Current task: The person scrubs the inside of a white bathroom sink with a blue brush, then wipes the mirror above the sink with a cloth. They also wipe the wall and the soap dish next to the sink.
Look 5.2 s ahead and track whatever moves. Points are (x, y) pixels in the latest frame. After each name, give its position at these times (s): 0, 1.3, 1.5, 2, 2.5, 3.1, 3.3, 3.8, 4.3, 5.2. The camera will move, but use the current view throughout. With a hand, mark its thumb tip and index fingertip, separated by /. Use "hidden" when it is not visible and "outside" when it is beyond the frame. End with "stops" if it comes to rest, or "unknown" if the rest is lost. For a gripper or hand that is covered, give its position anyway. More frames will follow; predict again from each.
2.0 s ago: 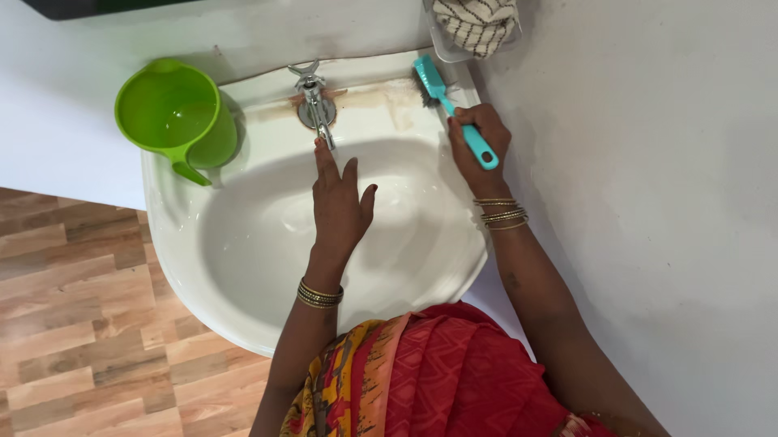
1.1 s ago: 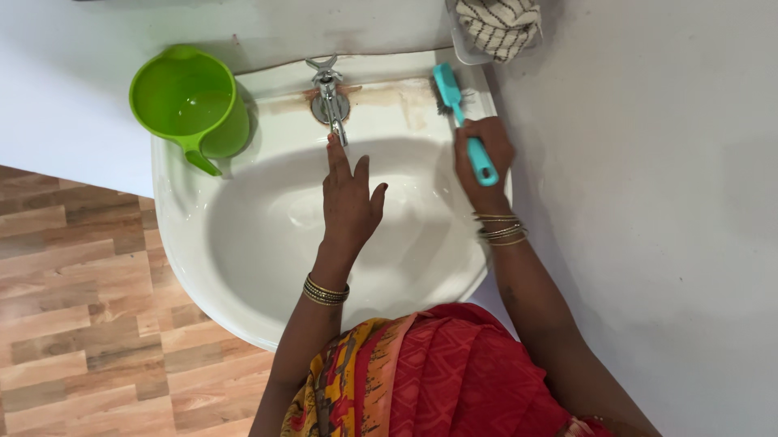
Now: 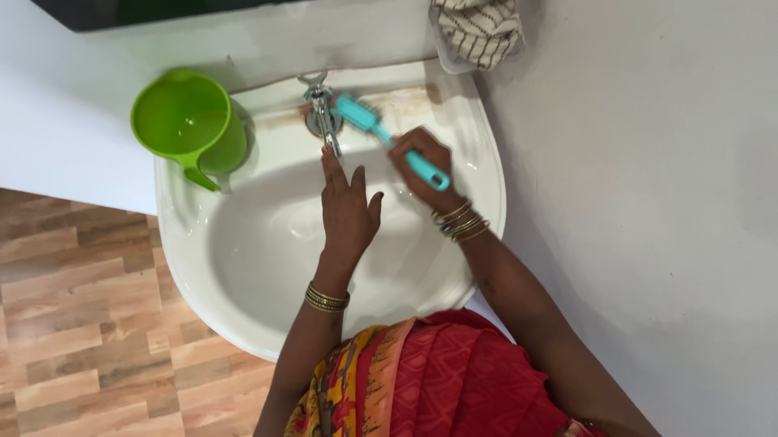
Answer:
turquoise scrub brush: (391, 142) (434, 155) (422, 156) (460, 194) (409, 161) (388, 172) (371, 174) (380, 173) (375, 180) (370, 178)
left hand: (379, 197)/(359, 168) (373, 185)/(362, 167) (374, 189)/(365, 171) (327, 168)/(331, 160) (318, 170)/(323, 159) (314, 164)/(319, 157) (316, 166)/(321, 160) (313, 167)/(319, 161) (318, 168)/(323, 163) (326, 168)/(332, 163)
right hand: (391, 153)/(398, 152) (430, 158)/(439, 162) (419, 164)/(429, 164) (454, 200)/(463, 194) (400, 164)/(404, 155) (381, 177)/(387, 168) (368, 182)/(370, 172) (377, 181)/(379, 172) (369, 189)/(371, 180) (362, 178)/(366, 170)

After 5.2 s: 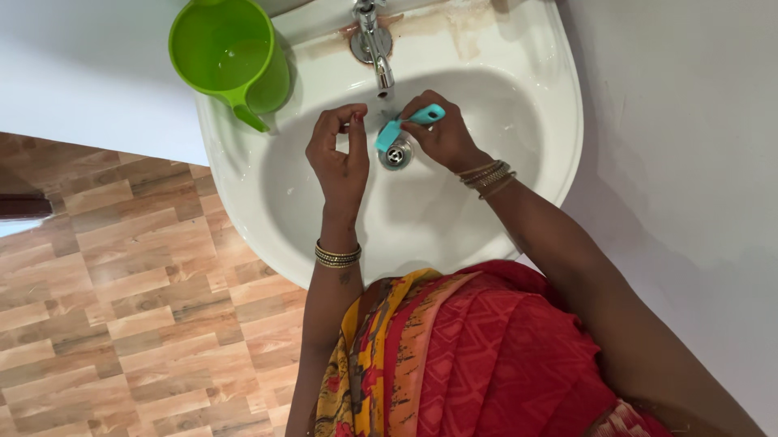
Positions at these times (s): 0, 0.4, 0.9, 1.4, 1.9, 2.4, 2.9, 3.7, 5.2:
turquoise scrub brush: (407, 125) (414, 124) (414, 118) (414, 126) (414, 120) (410, 121) (415, 125) (416, 125) (441, 107)
left hand: (357, 113)/(363, 108) (364, 116)/(371, 110) (367, 117)/(372, 110) (369, 120)/(377, 113) (367, 122)/(373, 116) (367, 117)/(373, 111) (368, 119)/(373, 113) (365, 119)/(371, 114) (373, 124)/(379, 117)
right hand: (398, 125)/(403, 116) (404, 130)/(409, 121) (410, 127)/(415, 118) (405, 125)/(411, 118) (407, 125)/(410, 114) (405, 131)/(406, 123) (404, 123)/(411, 115) (409, 122)/(415, 115) (441, 97)/(444, 94)

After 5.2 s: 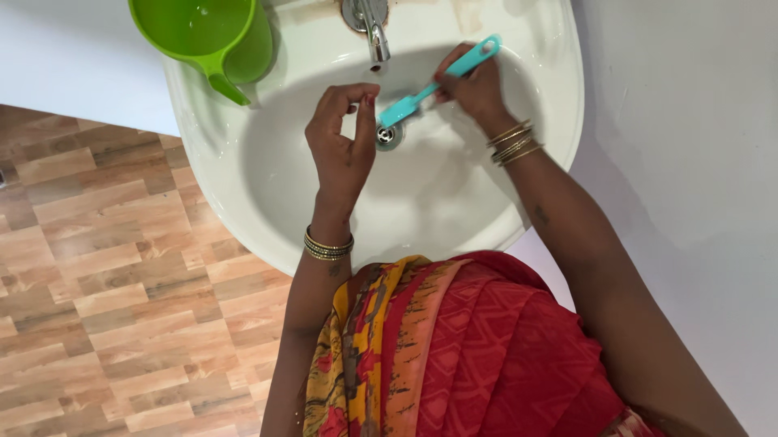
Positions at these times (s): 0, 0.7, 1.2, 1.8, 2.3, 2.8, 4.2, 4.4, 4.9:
turquoise scrub brush: (438, 84) (381, 130) (401, 176) (429, 178) (450, 117) (393, 170) (475, 152) (415, 188) (451, 121)
left hand: (367, 100)/(373, 92) (375, 108)/(379, 101) (374, 106)/(378, 99) (381, 119)/(384, 110) (374, 114)/(377, 106) (378, 118)/(382, 109) (389, 123)/(389, 110) (387, 122)/(384, 101) (396, 128)/(392, 105)
right hand: (437, 73)/(441, 70) (376, 131)/(372, 121) (407, 172)/(403, 161) (424, 166)/(433, 161) (449, 117)/(448, 110) (385, 165)/(388, 161) (468, 144)/(474, 143) (414, 174)/(419, 172) (450, 117)/(456, 114)

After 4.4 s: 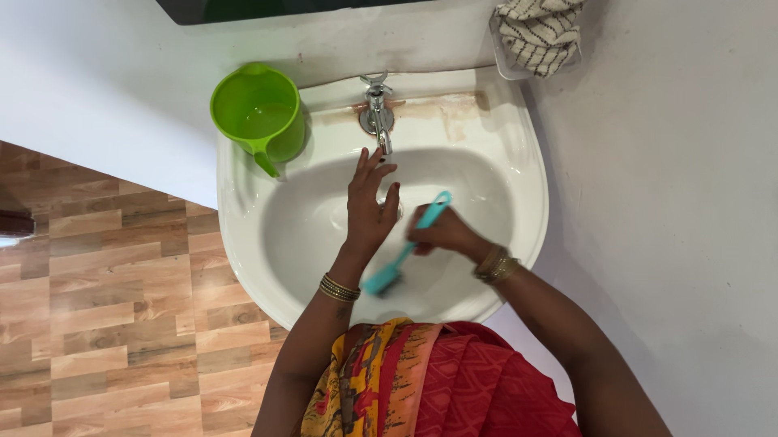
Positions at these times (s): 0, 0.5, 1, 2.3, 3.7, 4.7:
turquoise scrub brush: (410, 245) (445, 193) (409, 204) (406, 227) (455, 219) (479, 225)
left hand: (394, 186)/(394, 169) (401, 192)/(399, 174) (404, 197)/(393, 159) (402, 200)/(397, 166) (403, 195)/(398, 165) (403, 191)/(397, 166)
right hand: (410, 232)/(415, 232) (444, 189)/(449, 187) (399, 208)/(402, 202) (400, 221)/(406, 221) (448, 213)/(453, 213) (474, 217)/(478, 220)

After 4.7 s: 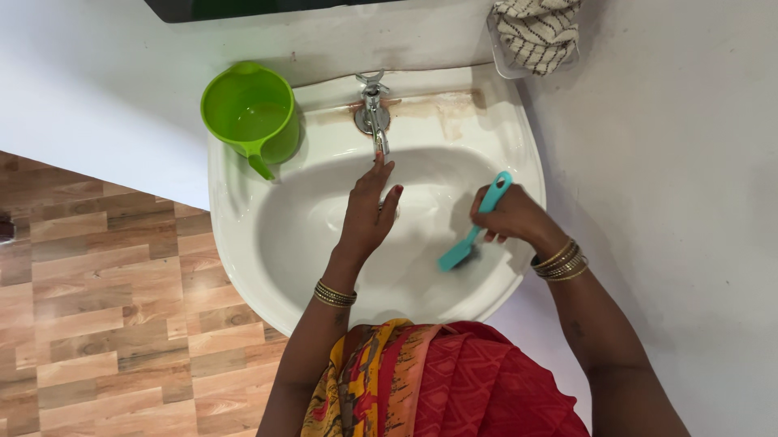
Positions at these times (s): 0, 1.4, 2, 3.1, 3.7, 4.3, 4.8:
turquoise scrub brush: (477, 223) (395, 255) (426, 190) (408, 202) (399, 264) (461, 211) (384, 223)
left hand: (399, 190)/(392, 165) (392, 185)/(391, 165) (388, 185)/(392, 163) (380, 184)/(389, 168) (386, 185)/(390, 170) stops
right hand: (471, 215)/(475, 218) (394, 249)/(394, 246) (426, 197)/(421, 191) (406, 206)/(403, 200) (403, 259)/(404, 257) (462, 213)/(463, 207) (374, 226)/(372, 215)

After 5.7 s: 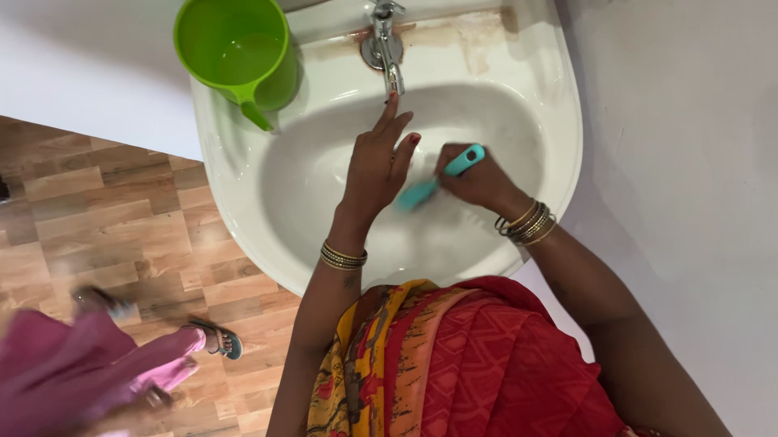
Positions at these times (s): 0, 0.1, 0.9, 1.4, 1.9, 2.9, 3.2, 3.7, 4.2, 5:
turquoise scrub brush: (440, 178) (442, 204) (371, 143) (342, 153) (349, 178) (348, 174) (389, 168) (453, 186) (505, 164) (425, 131)
left hand: (417, 135)/(411, 112) (417, 135)/(411, 117) (283, 146)/(290, 138) (247, 152)/(248, 136) (252, 150)/(258, 136) (322, 141)/(331, 145) (336, 146)/(343, 146) (338, 143)/(343, 144) (345, 148)/(348, 149) (396, 138)/(392, 121)
right hand: (439, 177)/(441, 175) (441, 203)/(445, 200) (365, 152)/(365, 146) (345, 166)/(343, 161) (353, 174)/(353, 168) (331, 190)/(340, 184) (391, 174)/(385, 168) (442, 169)/(449, 171) (495, 145)/(504, 156) (417, 141)/(420, 133)

